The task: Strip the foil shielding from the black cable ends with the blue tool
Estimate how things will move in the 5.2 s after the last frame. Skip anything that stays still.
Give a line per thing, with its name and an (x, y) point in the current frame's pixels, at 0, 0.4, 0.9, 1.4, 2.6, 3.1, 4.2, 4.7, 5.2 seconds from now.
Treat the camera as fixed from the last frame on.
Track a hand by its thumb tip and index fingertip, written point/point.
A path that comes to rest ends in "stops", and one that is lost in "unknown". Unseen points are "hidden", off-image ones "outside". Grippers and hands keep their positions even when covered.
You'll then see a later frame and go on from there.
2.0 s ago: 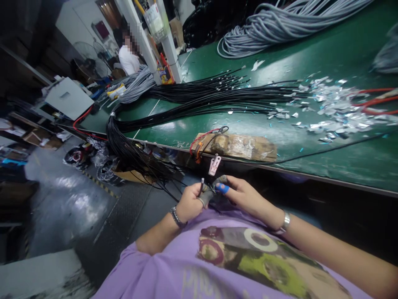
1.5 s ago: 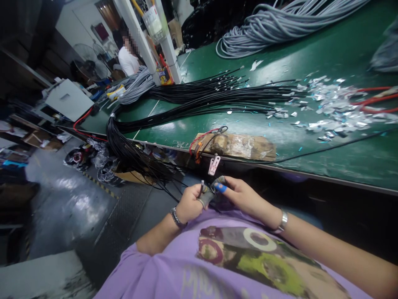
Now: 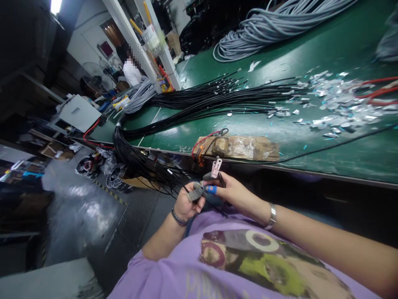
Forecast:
black cables with foil ends: (201, 188) (204, 187) (204, 188) (205, 188) (209, 191) (212, 204) (204, 183) stops
left hand: (200, 189)/(203, 192) (205, 188)/(204, 193) (203, 190)/(203, 196) (207, 190)/(204, 196) (210, 196)/(210, 199) (215, 207)/(211, 215) (205, 182)/(207, 178) (207, 183)/(210, 182) (209, 184)/(211, 181)
right hand: (206, 188)/(206, 178) (208, 189)/(211, 182) (208, 190)/(208, 179) (209, 190)/(211, 182) (213, 190)/(217, 193) (228, 207)/(223, 209) (212, 159)/(215, 173) (212, 160)/(216, 171) (215, 157)/(212, 170)

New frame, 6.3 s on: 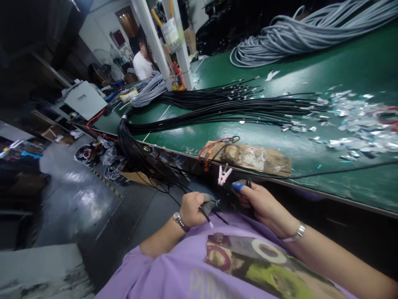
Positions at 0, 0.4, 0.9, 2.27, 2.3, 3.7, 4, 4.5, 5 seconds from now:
black cables with foil ends: (213, 205) (217, 205) (222, 200) (215, 193) (215, 193) (214, 202) (217, 206) (220, 203) (218, 202)
left hand: (213, 204)/(214, 204) (213, 205)/(218, 205) (229, 206)/(224, 210) (210, 197)/(212, 196) (210, 198)/(212, 196) (213, 206)/(205, 205) (220, 207)/(213, 210) (223, 206)/(216, 210) (213, 205)/(215, 207)
right hand: (227, 185)/(240, 194) (225, 209)/(226, 205) (224, 194)/(229, 202) (221, 201)/(213, 200) (221, 201)/(213, 200) (218, 203)/(219, 209) (219, 199)/(223, 202) (219, 193)/(223, 202) (229, 206)/(226, 208)

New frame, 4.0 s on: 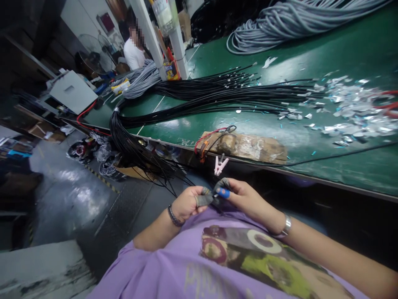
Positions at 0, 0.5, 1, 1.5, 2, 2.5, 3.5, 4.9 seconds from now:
left hand: (216, 198)/(209, 201) (219, 197)/(212, 201) (209, 196)/(211, 198) (205, 201)/(208, 201) (204, 203)/(208, 202) (204, 203)/(208, 202) (216, 196)/(211, 203) (219, 199)/(213, 202)
right hand: (216, 189)/(219, 193) (216, 183)/(219, 192) (225, 196)/(222, 198) (233, 193)/(230, 196) (232, 192)/(231, 198) (230, 191)/(230, 198) (224, 195)/(231, 202) (219, 191)/(227, 198)

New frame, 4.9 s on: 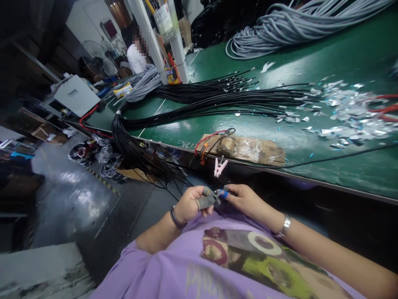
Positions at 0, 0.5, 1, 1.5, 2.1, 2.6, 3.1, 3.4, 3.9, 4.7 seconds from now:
black cables with foil ends: (216, 196) (218, 190) (220, 192) (218, 193) (217, 202) (219, 207) stops
left hand: (218, 199)/(212, 203) (215, 198)/(216, 200) (229, 199)/(218, 203) (220, 192)/(214, 200) (220, 201)/(212, 203) (224, 207)/(211, 208) (222, 204)/(214, 205) (218, 203)/(212, 205) (216, 207)/(211, 210) (215, 206)/(212, 209)
right hand: (219, 192)/(227, 199) (222, 191)/(223, 193) (225, 195)/(228, 194) (227, 186)/(223, 185) (220, 201)/(222, 202) (222, 206)/(226, 205) (225, 193)/(228, 192) (225, 200)/(226, 195) (223, 204)/(225, 200) (223, 205)/(226, 200)

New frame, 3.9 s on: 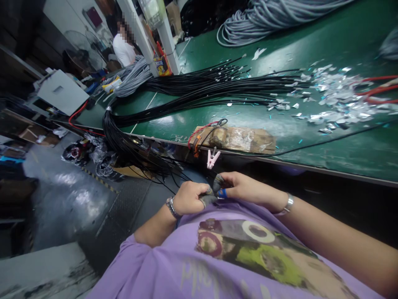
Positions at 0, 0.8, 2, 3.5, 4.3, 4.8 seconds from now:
black cables with foil ends: (215, 197) (215, 196) (215, 193) (209, 185) (209, 187) (206, 188)
left hand: (211, 199)/(206, 201) (210, 198)/(207, 201) (209, 197)/(206, 200) (217, 188)/(205, 192) (213, 188)/(204, 193) (213, 190)/(203, 193)
right hand: (217, 195)/(219, 192) (217, 197)/(220, 192) (215, 191)/(220, 186) (214, 183)/(212, 178) (214, 191)/(206, 178) (208, 189)/(210, 190)

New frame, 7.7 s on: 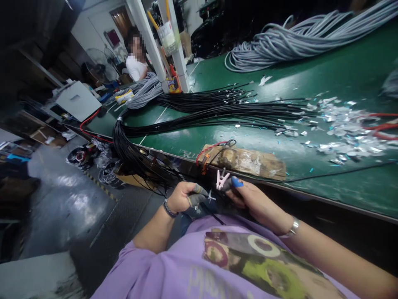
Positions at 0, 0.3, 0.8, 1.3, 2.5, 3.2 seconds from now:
black cables with foil ends: (207, 198) (210, 187) (213, 189) (213, 199) (211, 199) (208, 198)
left hand: (208, 199)/(207, 200) (212, 188)/(209, 190) (218, 193)/(211, 195) (215, 200)/(212, 202) (215, 198)/(210, 201) (210, 196)/(206, 201)
right hand: (227, 177)/(230, 193) (222, 169)/(220, 185) (222, 167)/(224, 185) (227, 175)/(225, 195) (211, 216)/(218, 216) (221, 203)/(214, 204)

